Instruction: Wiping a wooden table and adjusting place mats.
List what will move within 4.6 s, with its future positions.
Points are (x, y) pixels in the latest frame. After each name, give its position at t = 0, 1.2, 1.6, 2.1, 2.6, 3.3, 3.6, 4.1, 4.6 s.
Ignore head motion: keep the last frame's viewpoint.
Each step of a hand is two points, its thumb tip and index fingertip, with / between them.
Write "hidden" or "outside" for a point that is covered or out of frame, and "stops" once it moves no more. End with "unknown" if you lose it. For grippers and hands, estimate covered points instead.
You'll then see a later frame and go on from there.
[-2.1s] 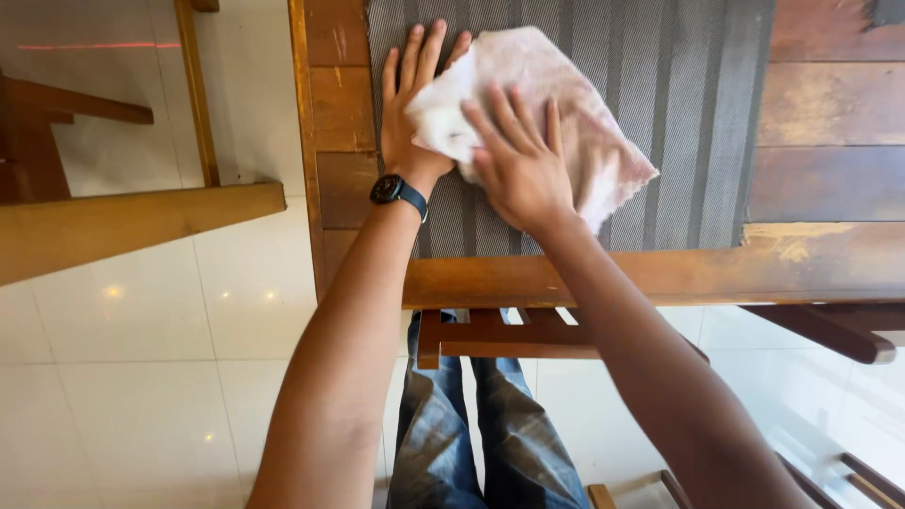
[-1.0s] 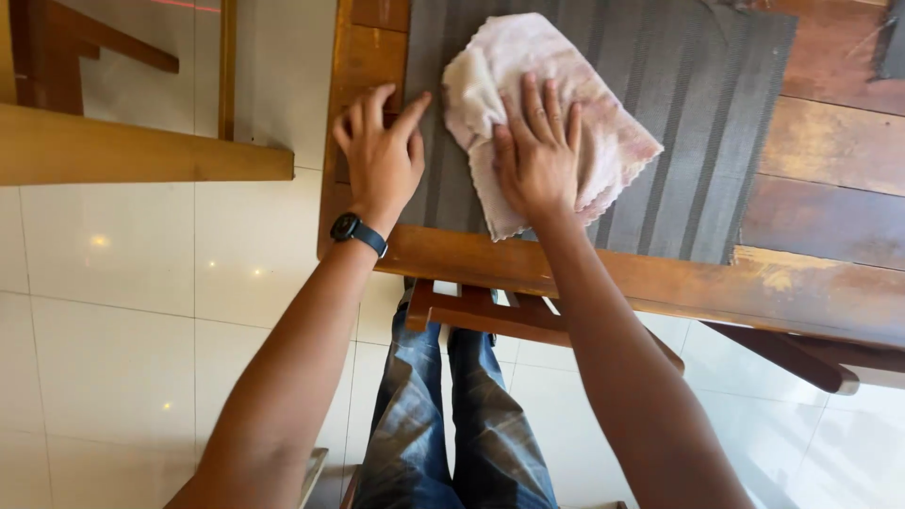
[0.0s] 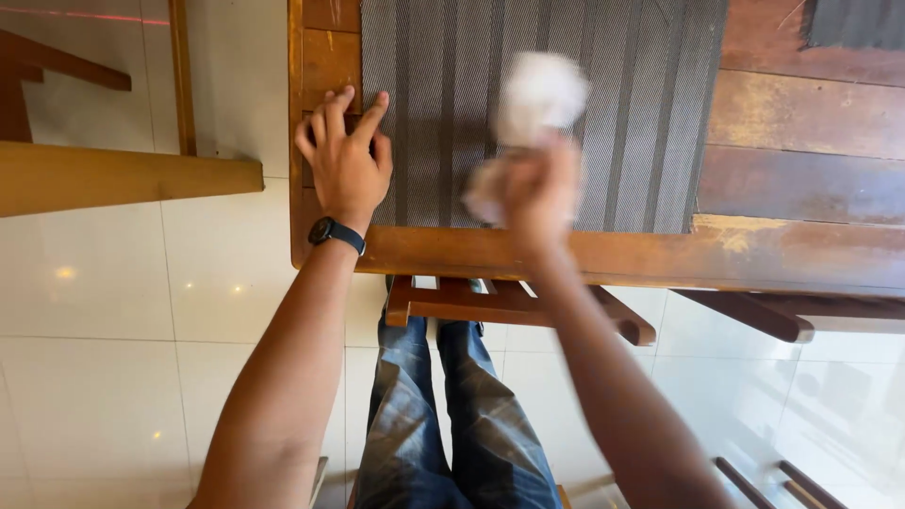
pale pink cleaning cloth: (529, 134) (623, 111) (393, 120) (655, 94) outside outside outside outside outside
left hand: (379, 134)/(384, 95) (367, 131)/(373, 94) (361, 133)/(360, 101) (378, 116)/(378, 81) outside outside outside outside (428, 44)/(386, 35)
right hand: (538, 157)/(541, 146) (617, 139)/(635, 105) (395, 153)/(391, 120) (660, 102)/(672, 92) (416, 16)/outside (459, 42)/(452, 16) (700, 21)/(718, 3) (594, 77)/(637, 37) (591, 113)/(626, 80)

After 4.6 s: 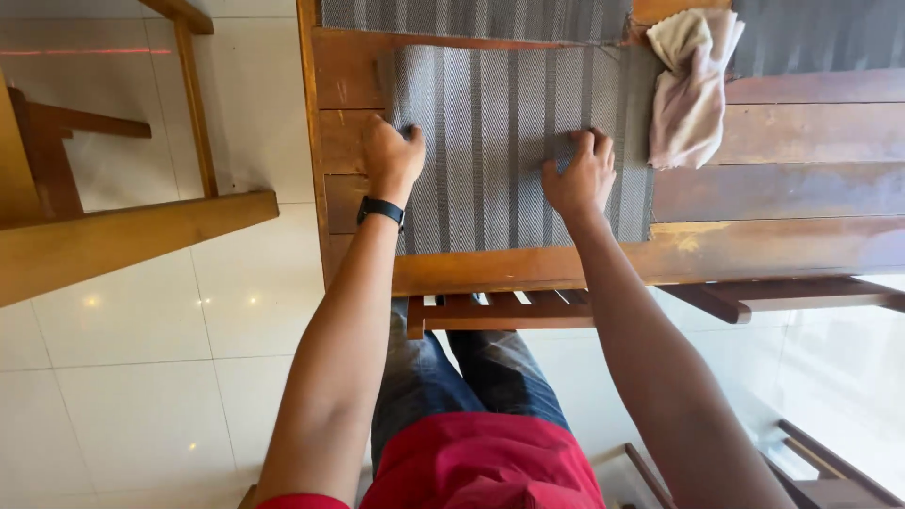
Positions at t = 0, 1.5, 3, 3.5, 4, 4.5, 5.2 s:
pale pink cleaning cloth: (692, 88) (692, 88) (652, 58) (492, 57) (383, 81) (441, 87) (466, 113)
gray striped place mat: (520, 148) (445, 149) (459, 134) stops
left hand: (414, 123)/(379, 120) (299, 172)/(301, 165) (429, 168)/(395, 137) (386, 121)/(369, 118) (365, 101)/(346, 86) (359, 93)/(329, 81) (361, 148)/(351, 151)
right hand: (552, 161)/(575, 133) (566, 158)/(558, 141) (622, 103)/(664, 75) (484, 103)/(512, 88) (388, 104)/(399, 70) (449, 109)/(459, 80) (459, 124)/(472, 108)

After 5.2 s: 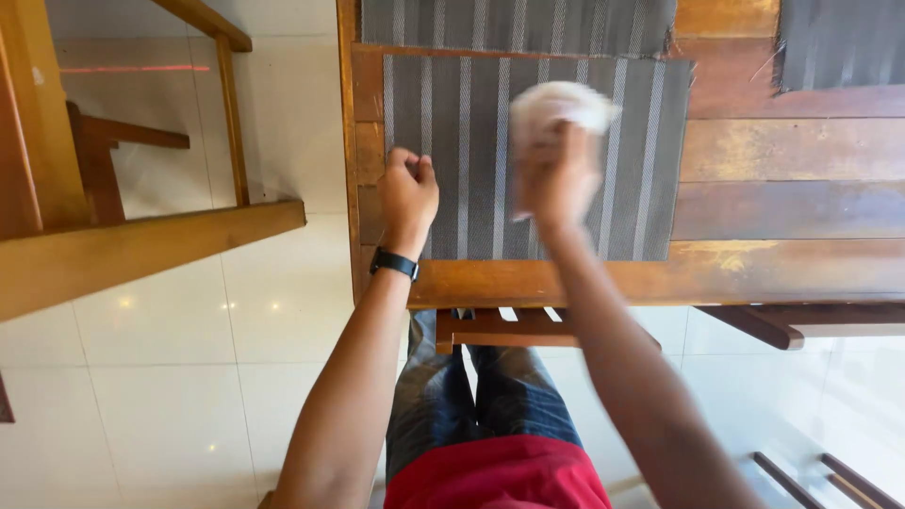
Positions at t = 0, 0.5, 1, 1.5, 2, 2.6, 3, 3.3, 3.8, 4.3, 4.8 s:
pale pink cleaning cloth: (559, 130) (625, 184) (612, 203) (571, 225) (351, 190) (139, 117) (287, 33) outside outside outside outside
left hand: (431, 161)/(420, 164) (424, 188)/(420, 186) (435, 178)/(426, 183) (478, 194)/(471, 194) (357, 203)/(351, 199) (89, 88)/(108, 70) (246, 1)/outside outside outside outside outside
right hand: (541, 141)/(559, 124) (625, 191)/(642, 173) (607, 219)/(616, 198) (602, 238)/(608, 220) (399, 257)/(402, 212) (188, 146)/(187, 134) (274, 90)/(341, 60) (429, 37)/outside outside outside outside

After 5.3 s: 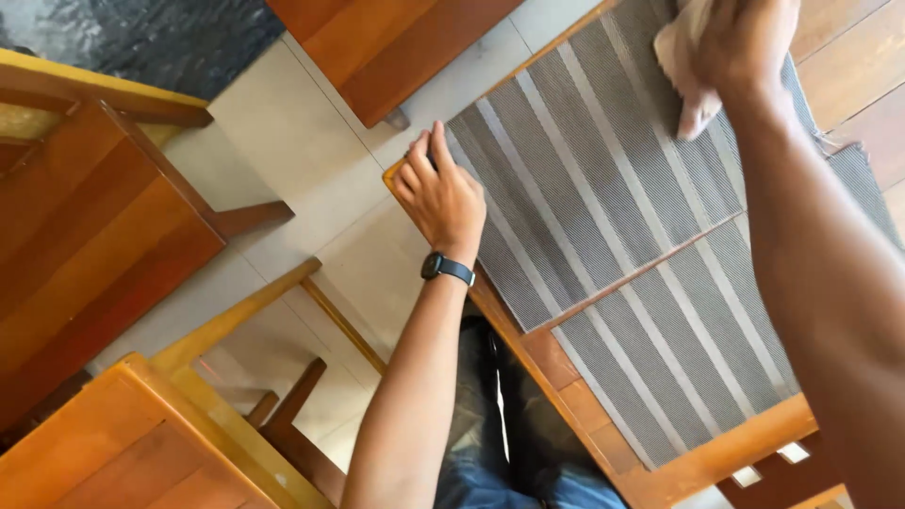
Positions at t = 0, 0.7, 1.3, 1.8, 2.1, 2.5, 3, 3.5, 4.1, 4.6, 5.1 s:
pale pink cleaning cloth: (689, 64) (687, 155) (611, 152) (544, 259) (762, 154) (526, 213) (666, 70) (684, 85) (805, 173) stops
gray striped place mat: (622, 148) (622, 148) (622, 148) (622, 148) (622, 148) (622, 148) (622, 148) (622, 148) (597, 140) (617, 155) (475, 222)
left hand: (449, 159)/(434, 117) (446, 199)/(429, 154) (449, 200)/(432, 162) (453, 200)/(437, 161) (456, 197)/(439, 159) (468, 196)/(439, 160) (454, 197)/(431, 158) (453, 190)/(432, 153) (464, 230)/(454, 207) (475, 292)/(462, 275) (454, 304)/(468, 286)
right hand: outside/(715, 11) (690, 151)/(692, 123) (612, 175)/(613, 157) (523, 272)/(516, 252) (773, 140)/(794, 118) (515, 219)/(510, 197) (650, 83)/(652, 55) (713, 79)/(696, 78) (537, 300)/(548, 250) (573, 296)/(569, 274) (597, 294)/(587, 287)

